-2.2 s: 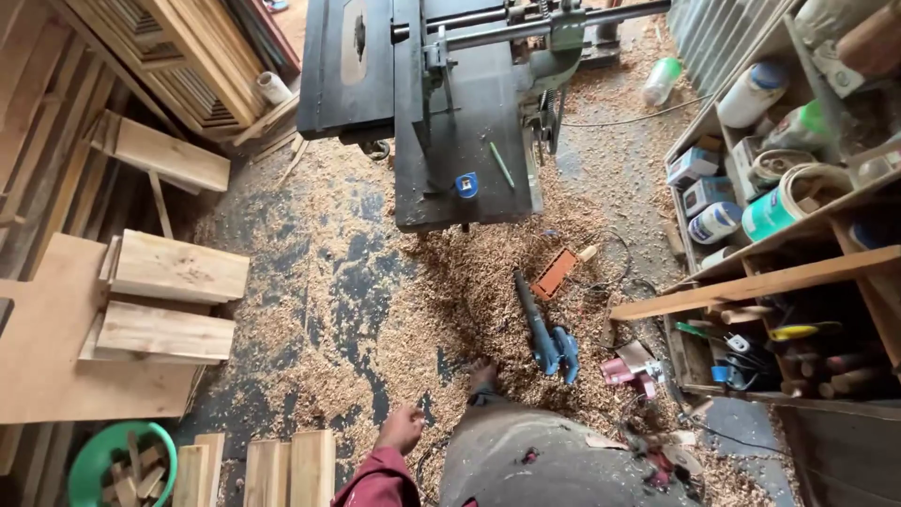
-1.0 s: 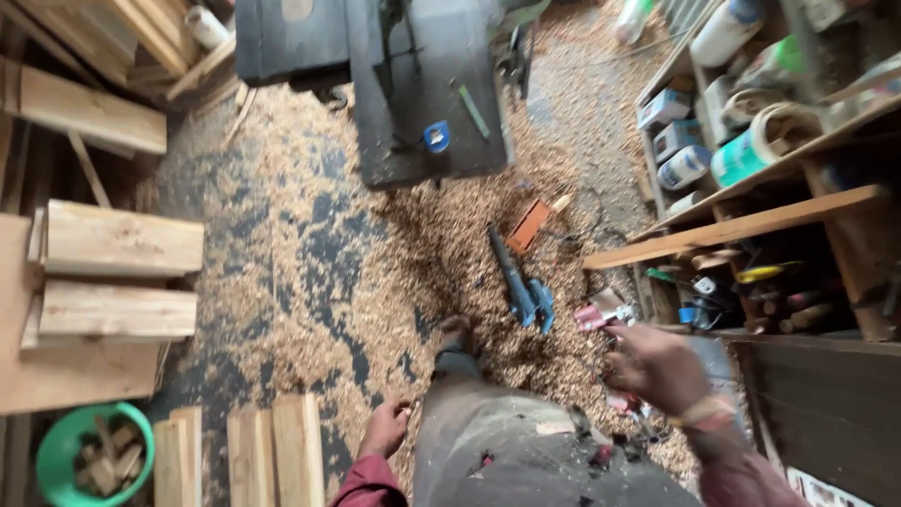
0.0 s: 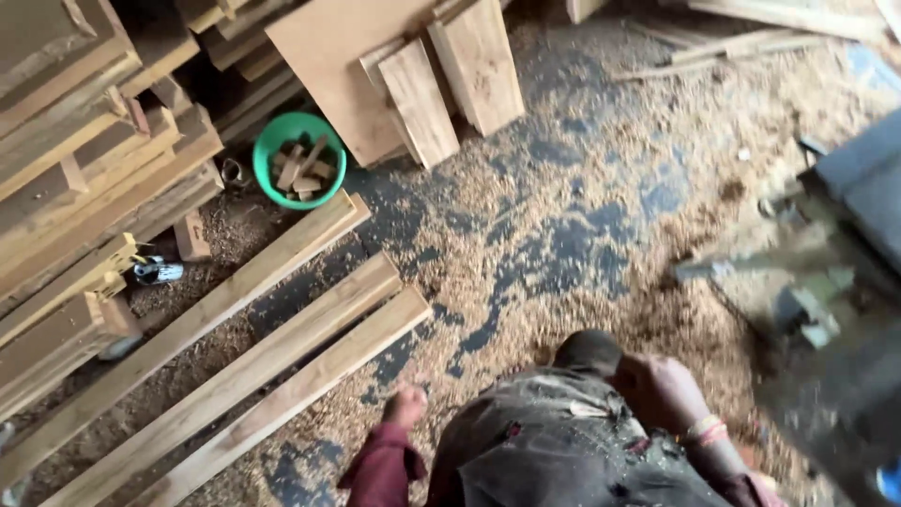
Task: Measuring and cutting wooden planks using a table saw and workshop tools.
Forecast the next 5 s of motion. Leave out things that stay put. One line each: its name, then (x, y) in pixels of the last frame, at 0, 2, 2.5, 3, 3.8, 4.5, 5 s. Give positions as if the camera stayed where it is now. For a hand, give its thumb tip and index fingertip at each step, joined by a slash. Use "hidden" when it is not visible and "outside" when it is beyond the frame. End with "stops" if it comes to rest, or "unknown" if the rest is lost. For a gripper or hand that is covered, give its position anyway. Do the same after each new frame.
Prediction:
short wide wooden plank: (420, 103) (481, 99) (649, 149) (751, 175) (854, 262) (855, 270) (868, 268)
left hand: (424, 394)/(426, 398) (494, 112)/(494, 109) (580, 157)/(609, 155) (704, 154)/(720, 142) (795, 236)/(802, 209) (879, 213)/(873, 212) (881, 215)/(873, 212)
right hand: (612, 371)/(626, 370) (590, 272)/(592, 277) (613, 192)/(618, 199) (685, 253)/(708, 256) (750, 333)/(732, 313) (725, 342)/(688, 333) (728, 338)/(689, 328)

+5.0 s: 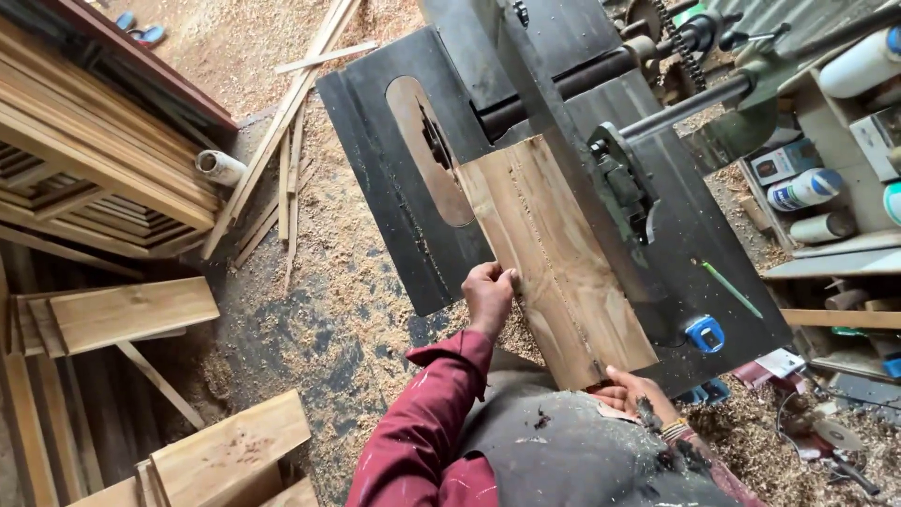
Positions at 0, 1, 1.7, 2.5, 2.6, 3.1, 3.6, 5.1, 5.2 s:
short wide wooden plank: (553, 261) (550, 261) (540, 323) (475, 316) (478, 313) stops
blue tape measure: (704, 334) (704, 334) (704, 334) (723, 349) (702, 354) (438, 342) (422, 310) (366, 171) (369, 168)
left hand: (512, 268)/(506, 266) (510, 268)/(504, 262) (511, 351)/(512, 350) (456, 348)/(471, 358) (461, 352)/(478, 361) (434, 319)/(426, 293) (447, 295)/(445, 285) (376, 154)/(378, 170) (380, 152)/(381, 166)
right hand: (611, 367)/(596, 389) (595, 359)/(578, 362) (608, 421)/(614, 447) (700, 341)/(742, 330) (680, 344)/(733, 339) (446, 364)/(454, 320) (491, 279)/(494, 279) (583, 178)/(625, 162) (582, 178)/(625, 162)

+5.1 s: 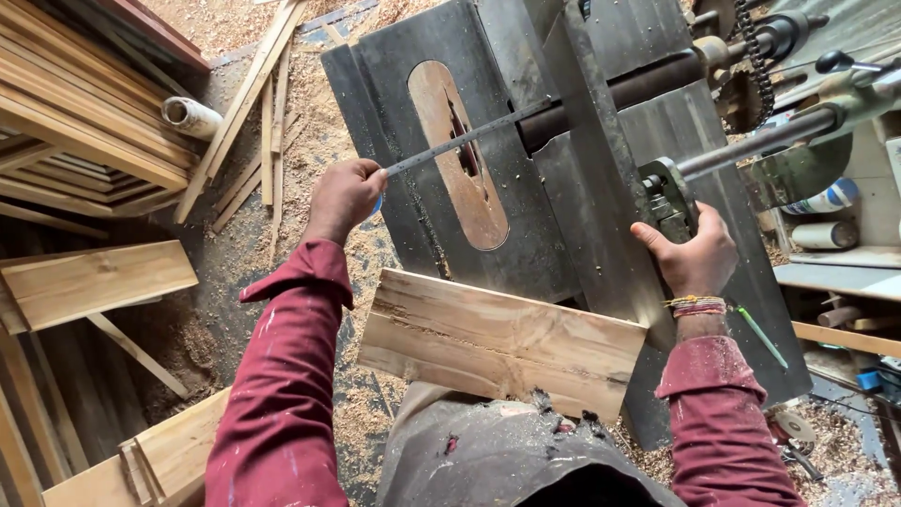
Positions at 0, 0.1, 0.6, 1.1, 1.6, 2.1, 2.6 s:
blue tape measure: (373, 203) (376, 200) (388, 192) stops
left hand: (383, 170)/(384, 186) (387, 169)/(387, 182) (401, 158)/(400, 171) (402, 154)/(402, 165) stops
right hand: (634, 223)/(685, 206) (633, 224)/(685, 206) (631, 225)/(685, 206) (637, 220)/(695, 202) (569, 300)/(592, 309) (569, 295)/(591, 305) (573, 285)/(593, 295)

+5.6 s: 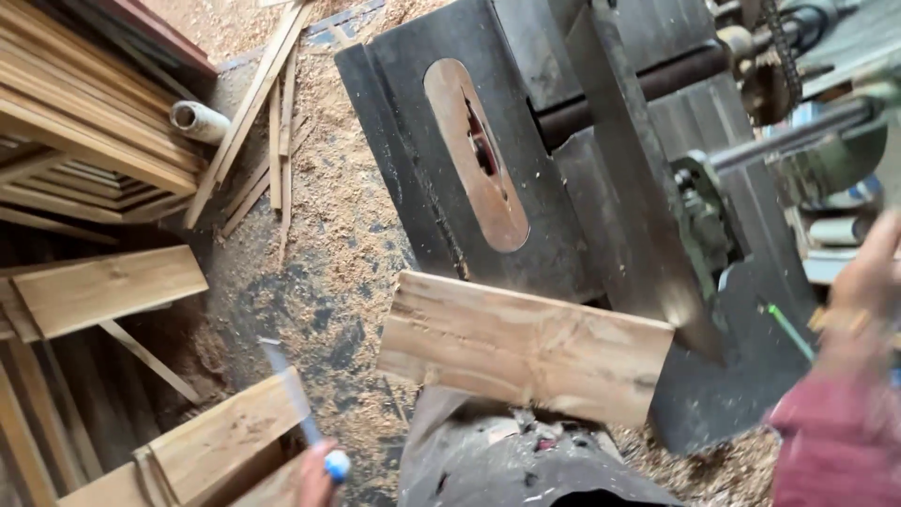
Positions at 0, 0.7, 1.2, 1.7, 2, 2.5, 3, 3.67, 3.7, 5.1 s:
short wide wooden plank: (524, 349) (518, 353) (588, 342) (616, 292) (618, 293) (608, 281) (620, 320) (645, 368) (645, 368) (587, 317)
blue tape measure: (335, 463) (417, 451) hidden hidden hidden hidden hidden (576, 423) (580, 428) (442, 334)
left hand: (331, 448)/(337, 439) (403, 420)/(420, 418) (538, 367)/(526, 369) (569, 297)/(554, 297) (566, 293)/(553, 293) (561, 289)/(552, 291) (577, 336)/(564, 335) (598, 443)/(578, 379) (603, 451)/(584, 377) (453, 327)/(452, 326)
right hand: (897, 214)/(870, 211) (618, 408)/(609, 403) (617, 428)/(613, 421) (613, 390)/(626, 416) (611, 392)/(633, 433) (603, 380)/(602, 412) (612, 414)/(610, 437) (629, 455)/(629, 434) (615, 451)/(610, 422) (590, 228)/(596, 228)

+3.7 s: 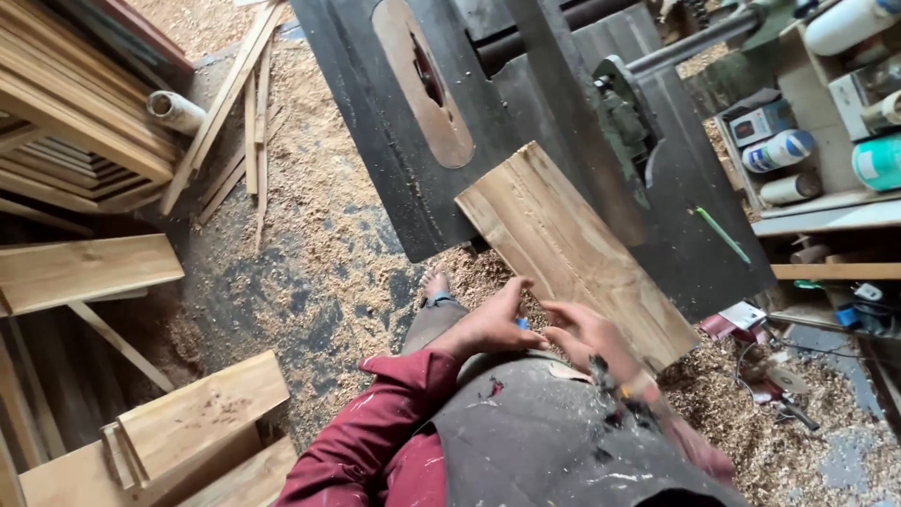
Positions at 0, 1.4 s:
short wide wooden plank: (573, 255) (531, 238)
blue tape measure: (522, 324) (398, 253)
left hand: (542, 340)/(526, 281) (408, 245)/(409, 247)
right hand: (548, 328)/(546, 309) (527, 151)/(533, 153)

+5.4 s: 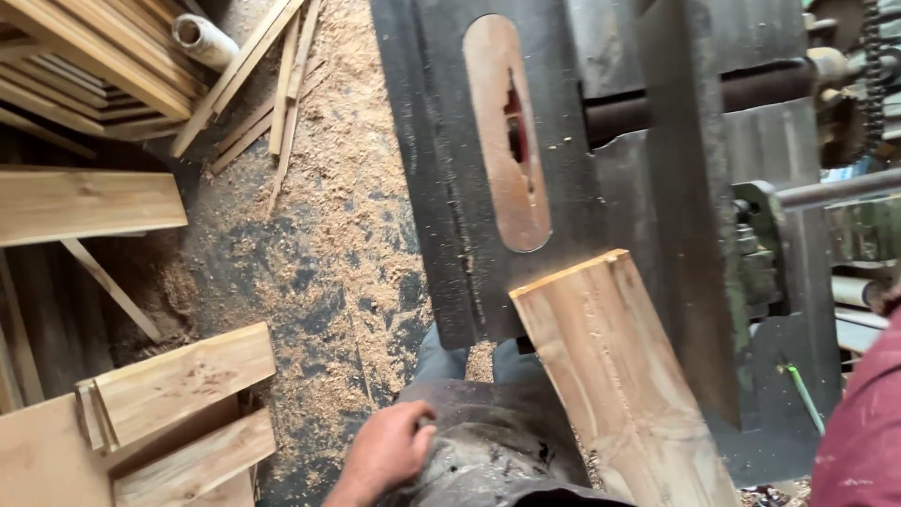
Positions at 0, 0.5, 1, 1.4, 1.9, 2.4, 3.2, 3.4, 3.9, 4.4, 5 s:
short wide wooden plank: (624, 394) (624, 394) (600, 383) (601, 351) (601, 327) (609, 323) (605, 399) (605, 399) (600, 389) (587, 395) (588, 399)
blue tape measure: hidden hidden hidden hidden hidden hidden (541, 467) (509, 430) (398, 346) (460, 325) (457, 329)
left hand: (433, 432)/(433, 419) (520, 411)/(508, 413) (543, 367)/(530, 370) (543, 323)/(531, 321) (540, 300)/(528, 303) (547, 291)/(534, 290) (556, 499)/(553, 430) (523, 468)/(526, 388) (415, 335)/(416, 347) (474, 304)/(477, 303) (470, 311)/(481, 301)

